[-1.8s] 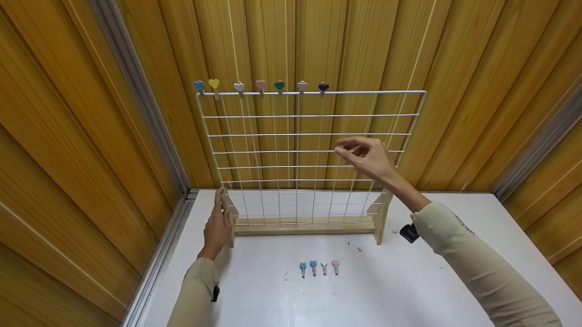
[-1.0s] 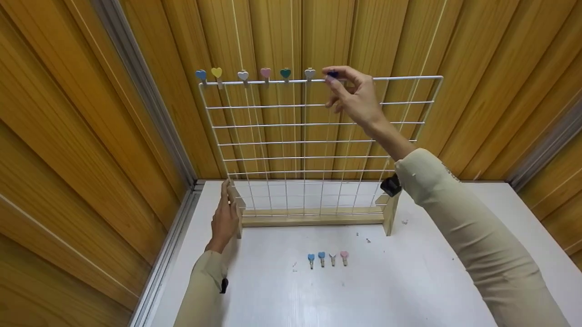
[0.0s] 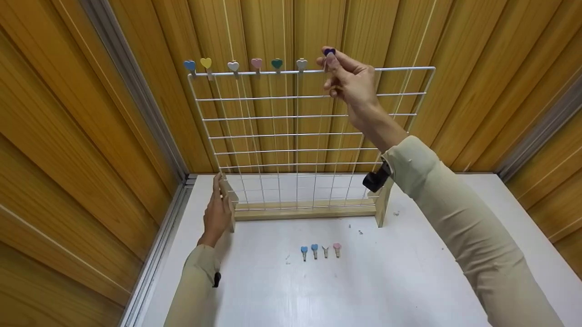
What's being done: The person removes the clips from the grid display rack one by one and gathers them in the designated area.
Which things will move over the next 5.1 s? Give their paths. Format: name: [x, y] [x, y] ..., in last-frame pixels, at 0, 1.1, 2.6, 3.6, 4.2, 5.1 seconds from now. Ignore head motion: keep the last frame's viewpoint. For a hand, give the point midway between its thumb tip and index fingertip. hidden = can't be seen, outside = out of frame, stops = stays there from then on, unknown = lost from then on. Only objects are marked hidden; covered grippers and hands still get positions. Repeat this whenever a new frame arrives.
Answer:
dark blue heart clip: [329, 55] [353, 134] [349, 243] [349, 247] stops
right hand: [332, 55] [354, 136] [351, 247] [353, 249] [358, 229] [341, 106]

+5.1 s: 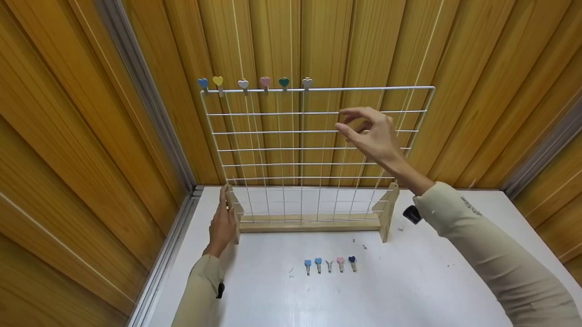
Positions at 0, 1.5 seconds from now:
right hand: [344, 122] [308, 83]

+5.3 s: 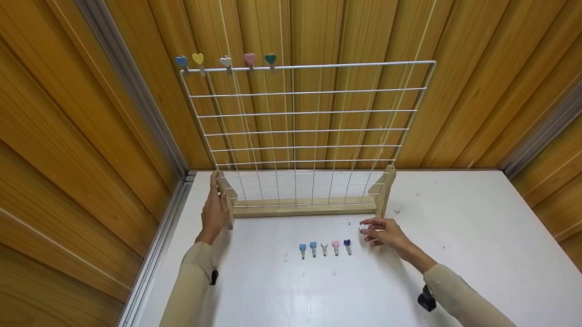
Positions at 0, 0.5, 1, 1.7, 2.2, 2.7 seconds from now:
white heart clip: [364, 230] [361, 243] [357, 246] stops
right hand: [367, 232] [363, 246] [361, 247] [364, 237] [346, 196] [313, 114]

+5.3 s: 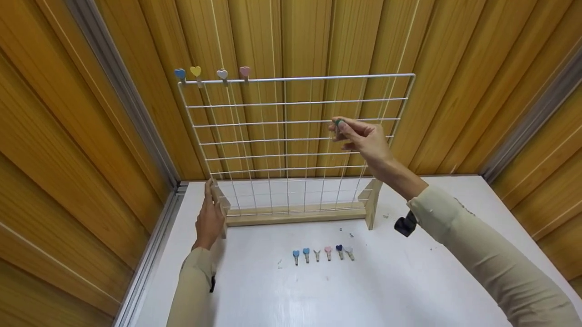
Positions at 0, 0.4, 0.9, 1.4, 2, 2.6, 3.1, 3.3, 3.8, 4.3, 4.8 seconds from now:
green heart clip: [338, 125] [352, 145] [356, 168] [359, 188] [366, 219] [358, 247] [359, 250] stops
right hand: [341, 124] [353, 146] [359, 171] [363, 191] [368, 220] [362, 248] [363, 250] [366, 248] [349, 214] [317, 146] [282, 91]

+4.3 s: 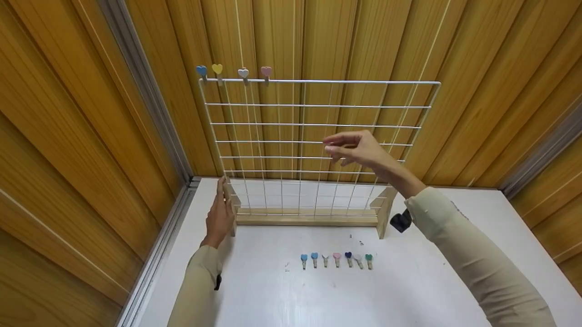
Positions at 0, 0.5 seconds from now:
right hand: [332, 150] [300, 93]

